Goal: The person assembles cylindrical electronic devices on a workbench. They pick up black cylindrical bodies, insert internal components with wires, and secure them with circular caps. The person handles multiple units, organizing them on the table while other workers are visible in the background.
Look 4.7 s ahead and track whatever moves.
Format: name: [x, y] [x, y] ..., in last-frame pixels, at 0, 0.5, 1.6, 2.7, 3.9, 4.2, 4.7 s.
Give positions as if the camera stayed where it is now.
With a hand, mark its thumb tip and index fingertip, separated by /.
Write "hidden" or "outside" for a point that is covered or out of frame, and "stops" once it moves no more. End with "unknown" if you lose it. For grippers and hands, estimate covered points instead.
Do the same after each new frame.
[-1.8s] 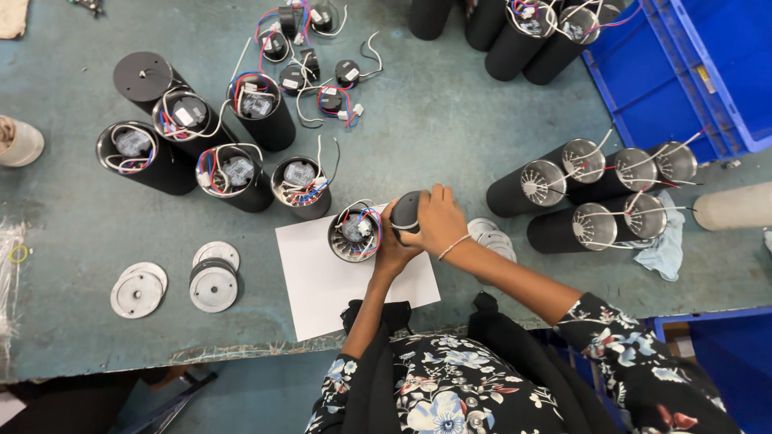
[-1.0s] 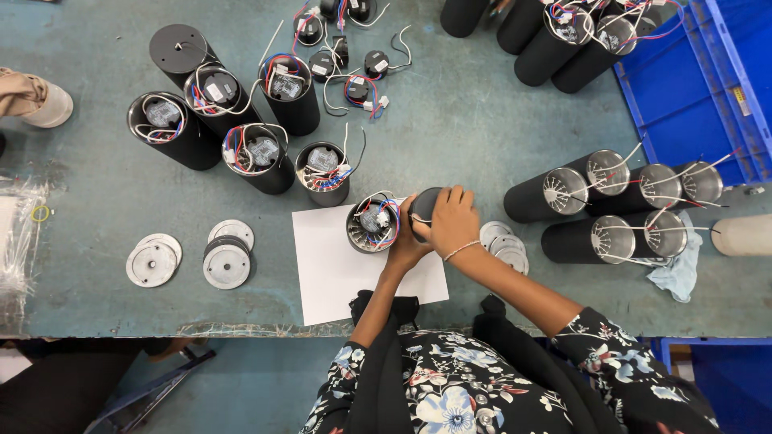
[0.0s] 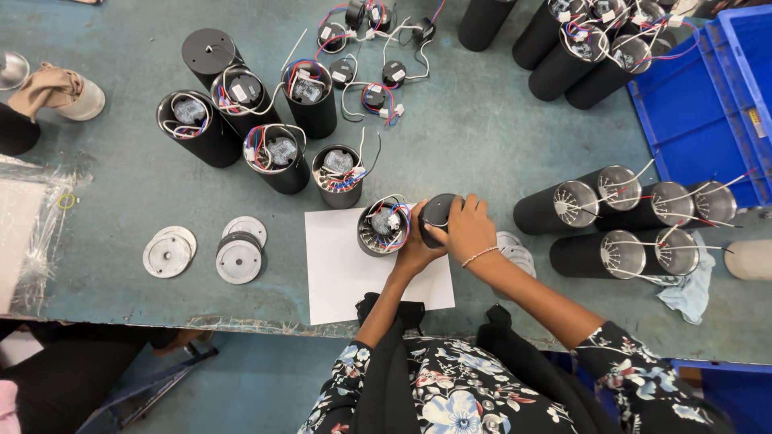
left hand: [451, 248]/[423, 201] [451, 246]/[423, 200] [452, 248]/[423, 201] [450, 244]/[419, 199] [416, 218]/[416, 200] [413, 206]/[415, 197] [411, 215]/[410, 200]
right hand: [430, 233]/[458, 199] [455, 244]/[427, 202] [454, 242]/[434, 199] [446, 239]/[425, 200] [454, 214]/[443, 198] [446, 227]/[442, 194] [455, 207]/[441, 198]

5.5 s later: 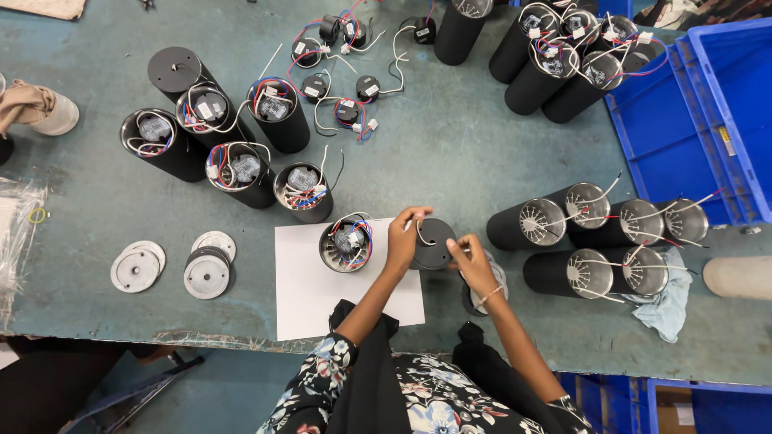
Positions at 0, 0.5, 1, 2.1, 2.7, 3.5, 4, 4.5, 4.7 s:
left hand: [421, 212]/[427, 210] [410, 235]/[415, 222] [413, 244]/[409, 224] [443, 280]/[409, 230] [439, 276]/[410, 229] [434, 269]/[412, 226] [414, 243]/[414, 219] [394, 291]/[371, 271] [378, 287]/[334, 260]
right hand: [448, 243]/[452, 242] [449, 244]/[445, 231] [451, 229]/[445, 233] [437, 274]/[426, 227] [438, 276]/[424, 224] [436, 254]/[442, 225] [448, 229]/[441, 219] [419, 267]/[441, 214] [441, 263]/[471, 215]

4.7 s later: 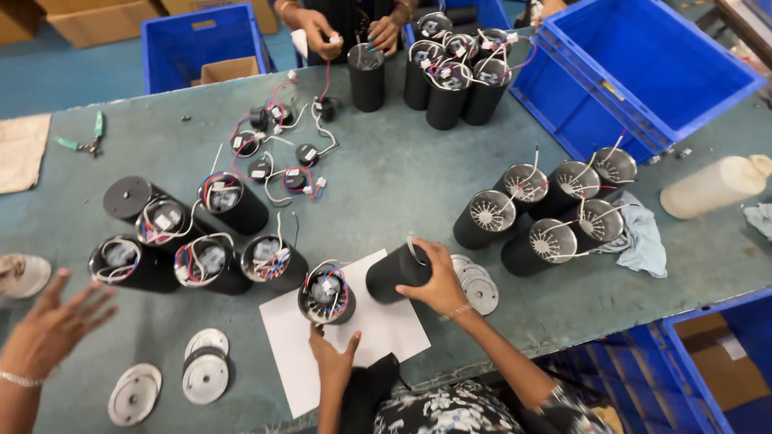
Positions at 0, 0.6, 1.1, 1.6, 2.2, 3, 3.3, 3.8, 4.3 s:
black cylinder with cap and white wire: [398, 274] [589, 319] [584, 291] [598, 295] stops
black cylinder with coloured wires inside: [327, 298] [332, 293] [351, 301] [354, 304] [377, 297] [371, 300] [371, 300] [371, 300] [366, 310]
round black cap with silver underside: [479, 295] [479, 295] [479, 295] [479, 295] [476, 304] [453, 300] [438, 254] [450, 274] [456, 276]
left hand: [360, 335]/[312, 322] [358, 303]/[306, 284] [375, 319]/[329, 292] [375, 324]/[330, 288] [398, 312]/[367, 279] [377, 244]/[384, 236] [375, 252]/[383, 250] [344, 262]/[341, 257] [361, 298]/[356, 289]
right hand: [400, 290]/[412, 239] [577, 316]/[611, 291] [574, 285]/[618, 265] [471, 210]/[465, 190] [466, 324]/[481, 286] [468, 294]/[450, 290] [457, 246]/[434, 248] [431, 272]/[459, 259] [369, 305]/[378, 283]

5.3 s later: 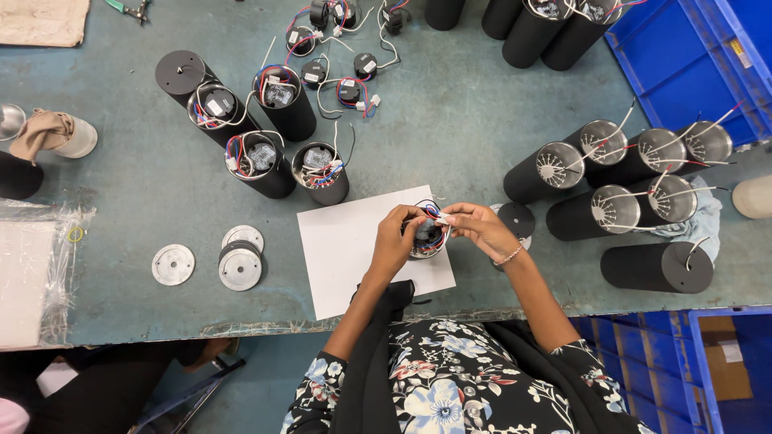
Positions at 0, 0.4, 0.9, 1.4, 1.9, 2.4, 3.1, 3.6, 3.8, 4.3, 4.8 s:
left hand: [421, 218]/[420, 217] [417, 216]/[417, 214] [414, 224]/[413, 221] [407, 227]/[406, 223] [408, 227]/[408, 223] [419, 224]/[420, 223] [420, 226]/[419, 225] [421, 226]/[420, 226] [424, 227]/[422, 225] [438, 240]/[427, 235] [418, 240]/[419, 232]
right hand: [452, 218]/[442, 214] [450, 230]/[440, 216] [426, 226]/[426, 209] [433, 216]/[421, 215] [435, 216]/[433, 212] [439, 219]/[435, 217] [438, 225]/[429, 220] [434, 227]/[430, 223] [438, 228]/[432, 223] [439, 212]/[431, 206] [429, 217]/[428, 215]

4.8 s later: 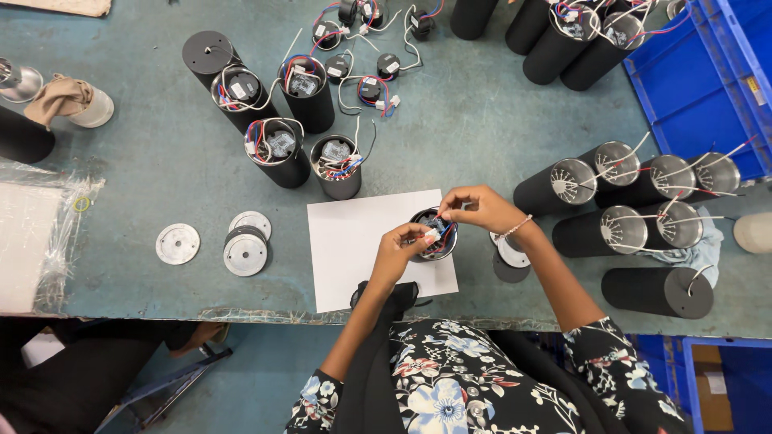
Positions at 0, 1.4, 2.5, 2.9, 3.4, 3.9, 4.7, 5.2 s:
black cylinder with coloured wires inside: [433, 234] [436, 231] [429, 226] [431, 212] [431, 219] [434, 223] stops
round black cap with silver underside: [526, 224] [526, 224] [526, 224] [526, 224] [526, 224] [526, 224] [526, 224] [520, 209]
left hand: [430, 240]/[432, 232] [437, 226]/[439, 223] [433, 249]/[435, 226] [436, 236]/[441, 229] [438, 246]/[439, 233] [424, 239]/[426, 234] [449, 192]/[442, 187] [448, 210]/[447, 197]
right hand: [445, 218]/[442, 216] [452, 221]/[451, 220] [441, 228]/[442, 228] [445, 229]/[445, 220] [442, 225]/[442, 220] [435, 243]/[438, 237] [477, 238]/[474, 229] [499, 217]/[533, 200]

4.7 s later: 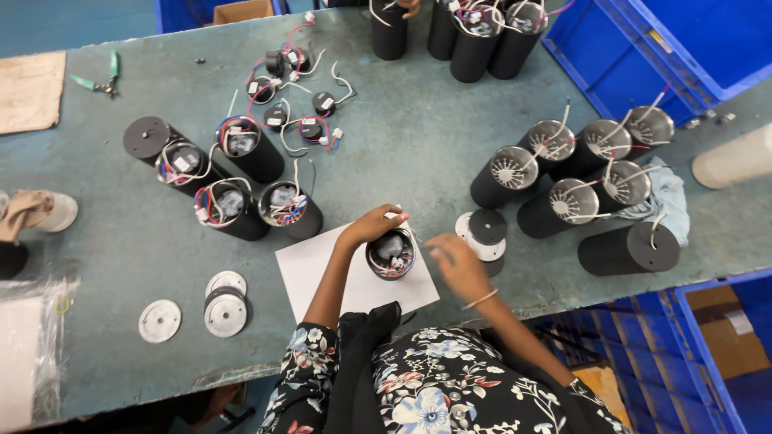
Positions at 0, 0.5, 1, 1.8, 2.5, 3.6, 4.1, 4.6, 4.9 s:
round black cap with silver underside: [487, 227] [477, 215] [481, 217] [436, 203] [435, 206] [385, 233] [379, 236] [392, 248] [389, 251]
left hand: [402, 216]/[396, 212] [409, 232]/[405, 220] [419, 216]/[418, 210] [422, 214]/[426, 217] [419, 211]/[424, 218] [399, 250]/[395, 234] [395, 246]/[395, 230] [393, 274]/[371, 232] [380, 270]/[369, 235]
right hand: [435, 254]/[431, 247] [460, 227]/[487, 203] [466, 227]/[491, 208] [464, 192]/[432, 193] [455, 207]/[430, 199] [389, 263]/[421, 188] [381, 264]/[385, 208] [389, 277]/[394, 221] [387, 278]/[391, 225]

